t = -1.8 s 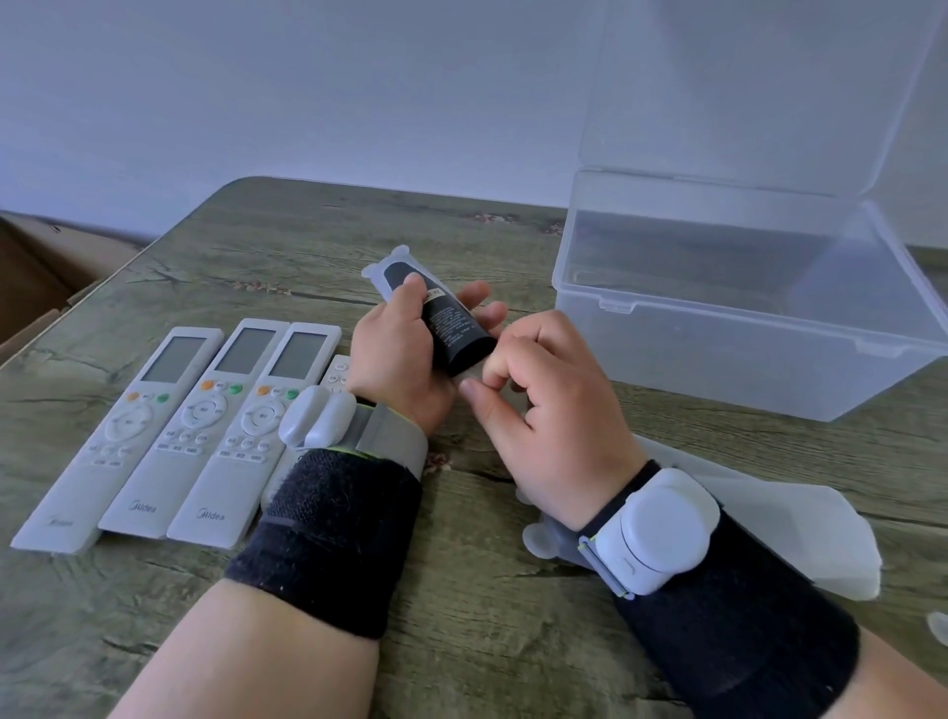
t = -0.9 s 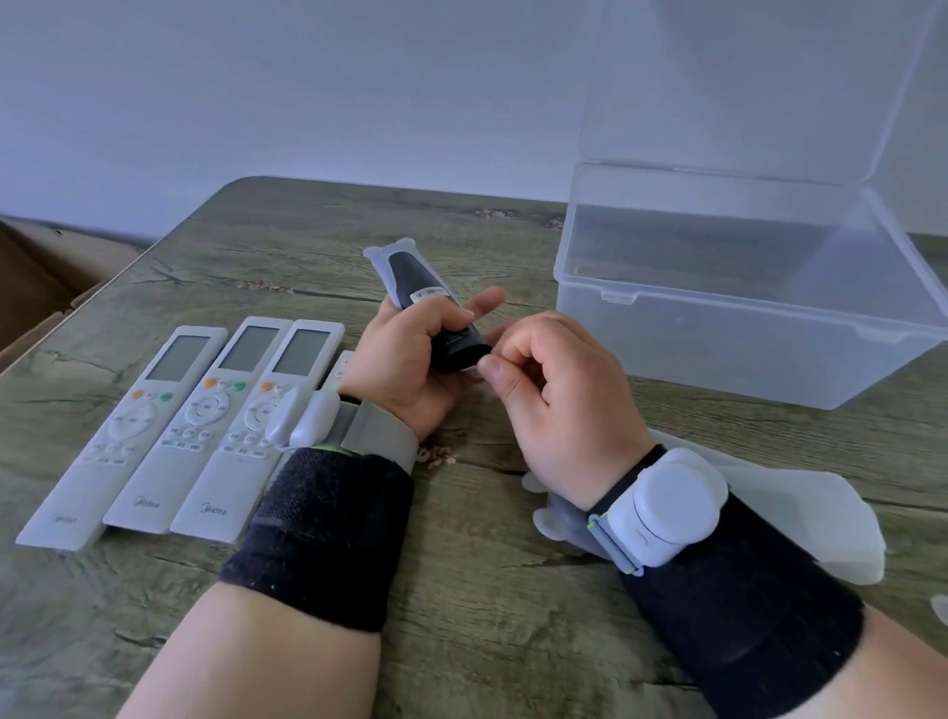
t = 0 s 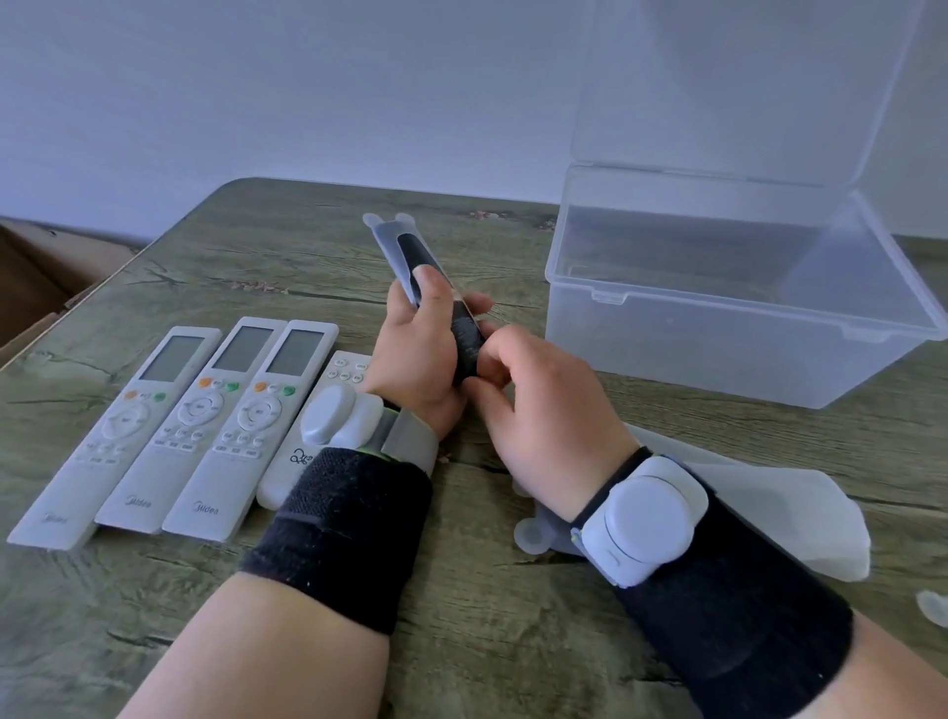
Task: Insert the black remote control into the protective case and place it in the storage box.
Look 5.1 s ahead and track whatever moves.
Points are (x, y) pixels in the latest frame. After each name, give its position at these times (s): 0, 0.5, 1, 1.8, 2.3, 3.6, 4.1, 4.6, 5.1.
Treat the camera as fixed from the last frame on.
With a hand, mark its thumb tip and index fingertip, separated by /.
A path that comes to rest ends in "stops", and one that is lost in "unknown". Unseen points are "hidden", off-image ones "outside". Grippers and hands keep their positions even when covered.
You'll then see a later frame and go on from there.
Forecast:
black remote control: (447, 307) (432, 301) (465, 304) (446, 312) (494, 336) (740, 496) (784, 511) (756, 492) (770, 494)
small translucent case with ears: (427, 295) (413, 293) (453, 304) (434, 313) (490, 332) (734, 491) (776, 509) (751, 485) (772, 489)
left hand: (425, 264)/(445, 278) (451, 285)/(441, 289) (437, 259)/(486, 284) (405, 255)/(457, 274) (438, 240)/(526, 270) (755, 508)/(675, 517) (742, 510)/(703, 553) (680, 497)/(701, 528) (724, 563)/(724, 525)
right hand: (463, 377)/(486, 372) (486, 370)/(480, 370) (489, 360)/(496, 342) (476, 360)/(478, 353) (508, 336)/(498, 364) (765, 500)/(725, 509) (830, 517)/(760, 518) (795, 488)/(768, 497) (786, 510)/(776, 515)

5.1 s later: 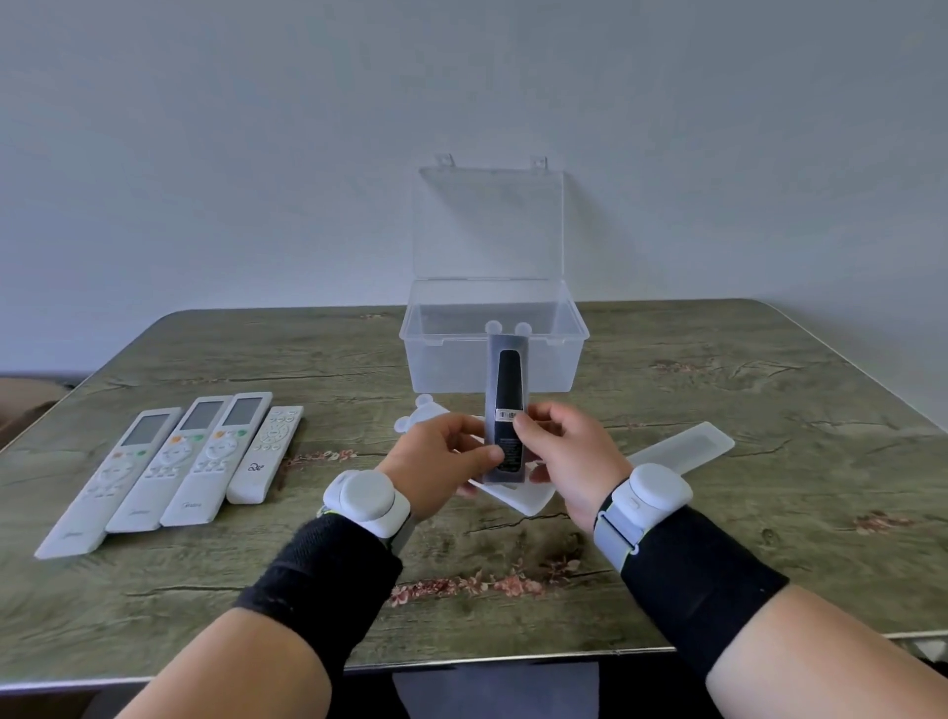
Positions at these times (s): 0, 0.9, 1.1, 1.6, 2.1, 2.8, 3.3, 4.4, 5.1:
black remote control: (508, 411) (502, 440) (508, 439) (508, 441) (436, 388) (429, 396) (462, 420) (471, 423) (482, 388)
small translucent case with ears: (508, 408) (502, 434) (508, 434) (508, 436) (435, 387) (429, 396) (464, 419) (477, 420) (482, 387)
left hand: (499, 452)/(497, 434) (490, 366)/(495, 383) (504, 356)/(502, 381) (512, 352)/(509, 367) (425, 329)/(435, 346) (424, 337)/(434, 356) (432, 334)/(461, 346) (434, 325)/(468, 343) (436, 303)/(473, 318)
right hand: (513, 414)/(510, 418) (514, 389)/(510, 382) (512, 364)/(510, 383) (523, 348)/(523, 377) (493, 440)/(485, 471) (485, 445)/(480, 469) (483, 439)/(485, 461) (493, 384)/(487, 410) (489, 395)/(482, 426)

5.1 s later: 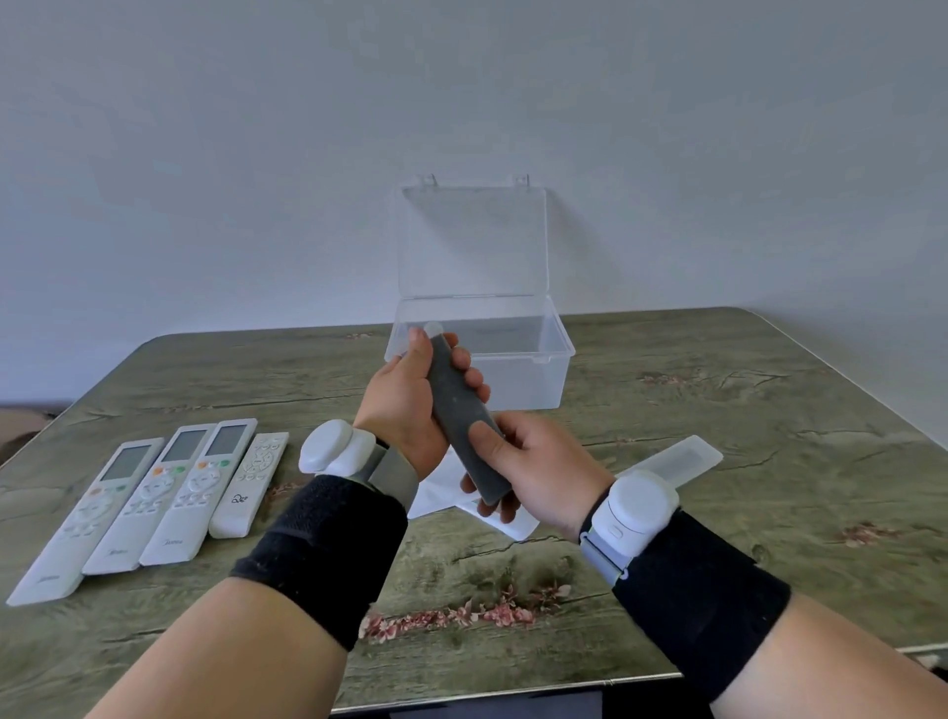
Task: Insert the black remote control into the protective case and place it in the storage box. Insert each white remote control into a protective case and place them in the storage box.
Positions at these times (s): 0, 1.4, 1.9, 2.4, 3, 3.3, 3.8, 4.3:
black remote control: (465, 417) (516, 326) (485, 332) (477, 387) (492, 379) stops
small translucent case with ears: (465, 415) (516, 326) (484, 332) (473, 387) (489, 379) stops
clear plastic storage box: (481, 353) (497, 380) (498, 389) (497, 388) (501, 383) stops
left hand: (418, 329)/(455, 344) (402, 350)/(412, 333) (406, 342)/(414, 356) (404, 344)/(409, 360) (413, 333)/(424, 345) (413, 321)/(418, 352) (369, 362)/(402, 404) (460, 499)/(435, 460)
right hand: (473, 423)/(467, 454) (509, 336)/(531, 362) (498, 363)/(506, 355) (506, 402)/(519, 381) (560, 328)/(576, 341) (569, 300)/(578, 330) (639, 328)/(623, 376) (509, 489)/(537, 466)

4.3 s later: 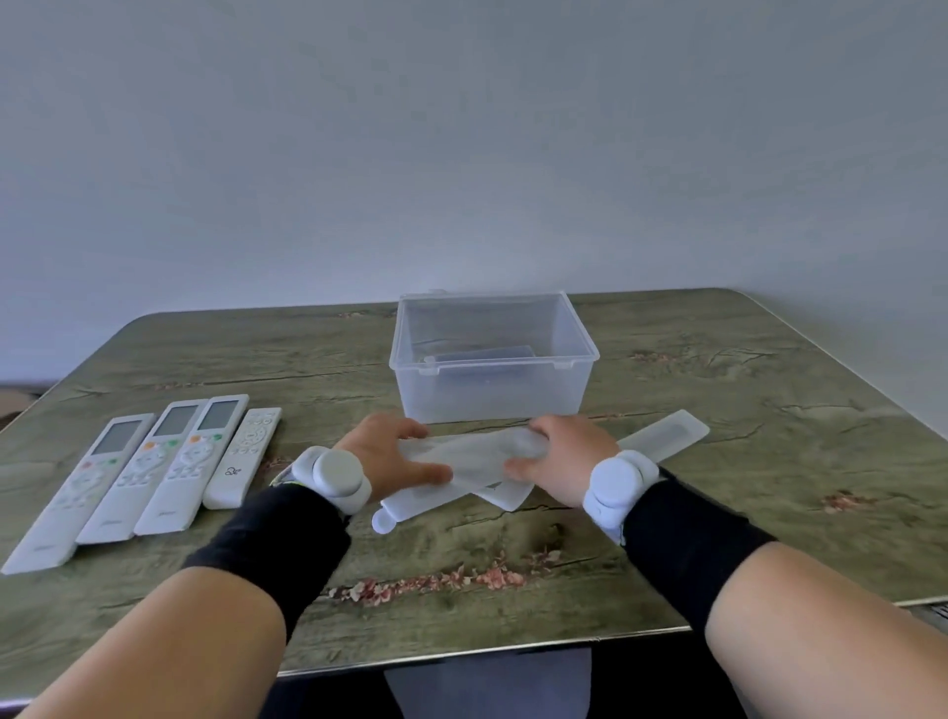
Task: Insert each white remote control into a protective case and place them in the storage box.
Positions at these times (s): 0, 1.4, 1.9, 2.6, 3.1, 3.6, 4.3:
small translucent case with ears: (656, 440) (420, 400) (214, 437) (143, 447) (320, 423) (401, 405) (411, 388)
small white remote control: (243, 457) (243, 457) (264, 458) (294, 459) (394, 380) (436, 394) (431, 400)
left hand: (453, 471)/(428, 434) (443, 390)/(434, 381) (249, 418)/(254, 413) (105, 404)/(159, 397) (285, 378)/(327, 376) (381, 343)/(426, 349) (374, 354)/(420, 341)
right hand: (501, 460)/(529, 439) (409, 335)/(426, 343) (289, 357)/(306, 382) (243, 459)/(271, 456) (346, 384)/(375, 382) (411, 407)/(434, 379) (425, 413)/(429, 397)

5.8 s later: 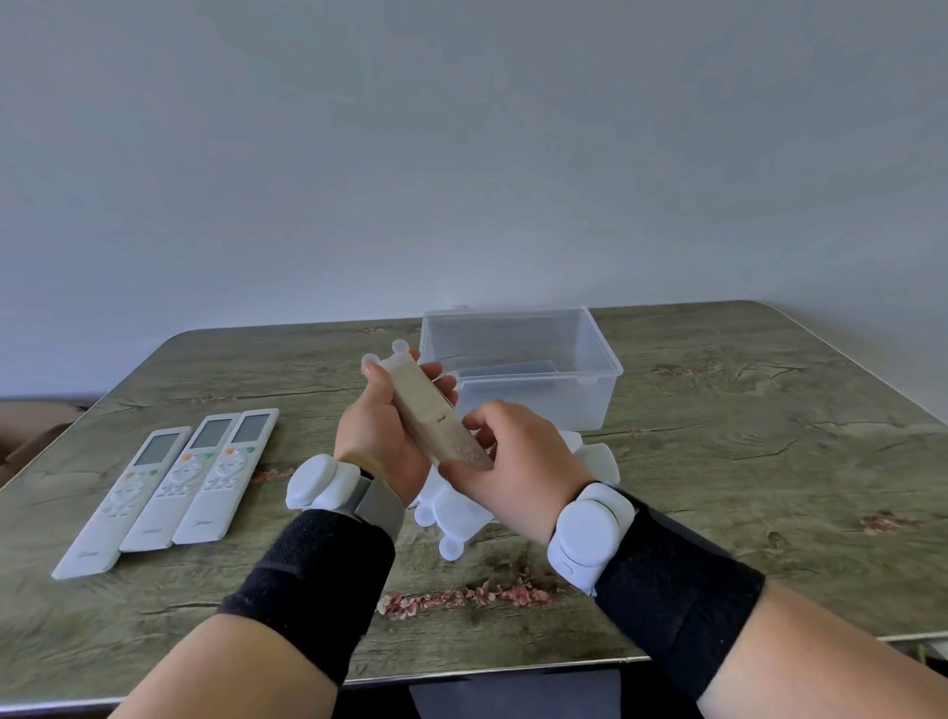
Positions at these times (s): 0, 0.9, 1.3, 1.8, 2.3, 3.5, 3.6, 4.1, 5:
small translucent case with ears: (419, 406) (431, 399) (426, 419) (423, 424) (409, 432) (405, 436) (407, 439) (407, 436) (445, 426)
small white remote control: (434, 414) (442, 403) (433, 420) (428, 424) (413, 435) (409, 439) (410, 440) (411, 440) (447, 429)
left hand: (372, 363)/(425, 361) (438, 384)/(465, 395) (439, 405)/(463, 415) (423, 401)/(456, 418) (415, 420)/(434, 437) (405, 407)/(418, 414) (407, 409)/(424, 418) (420, 429)/(431, 432) (436, 403)/(435, 410)
right hand: (442, 461)/(462, 431) (439, 429)/(469, 411) (479, 410)/(473, 433) (442, 474)/(447, 460) (446, 491)/(461, 488) (426, 466)/(413, 473) (427, 463)/(416, 471) (431, 459)/(429, 463) (459, 451)/(463, 450)

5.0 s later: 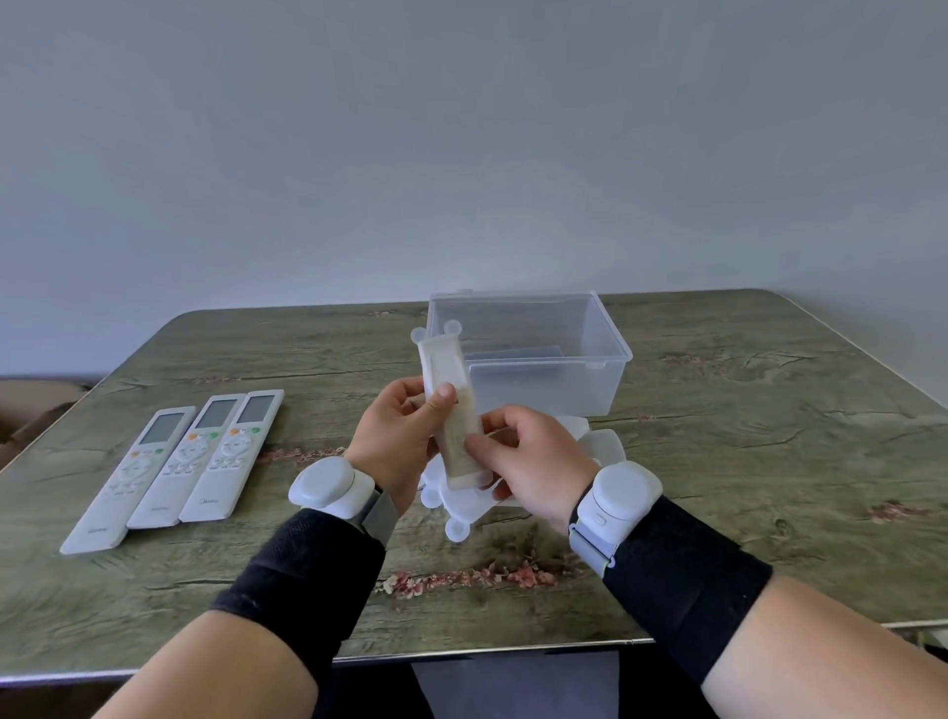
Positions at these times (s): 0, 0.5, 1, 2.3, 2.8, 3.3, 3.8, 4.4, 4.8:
small translucent case with ears: (453, 409) (479, 401) (504, 410) (510, 422) (528, 428) (508, 437) (505, 436) (503, 442) (511, 442)
small white remote control: (455, 412) (479, 404) (504, 411) (510, 427) (528, 433) (506, 440) (505, 439) (501, 445) (509, 445)
left hand: (443, 385)/(442, 393) (460, 408)/(476, 417) (487, 401)/(498, 417) (504, 338)/(506, 368) (540, 378)/(538, 376) (547, 396)/(541, 406) (529, 388)/(529, 393) (549, 390)/(542, 413) (553, 402)/(545, 423)
right hand: (466, 434)/(470, 433) (489, 423)/(492, 420) (533, 364)/(529, 373) (532, 344)/(541, 379) (551, 345)/(548, 368) (548, 349)/(549, 370) (544, 355)/(550, 396) (527, 363)/(539, 397) (548, 350)/(569, 388)

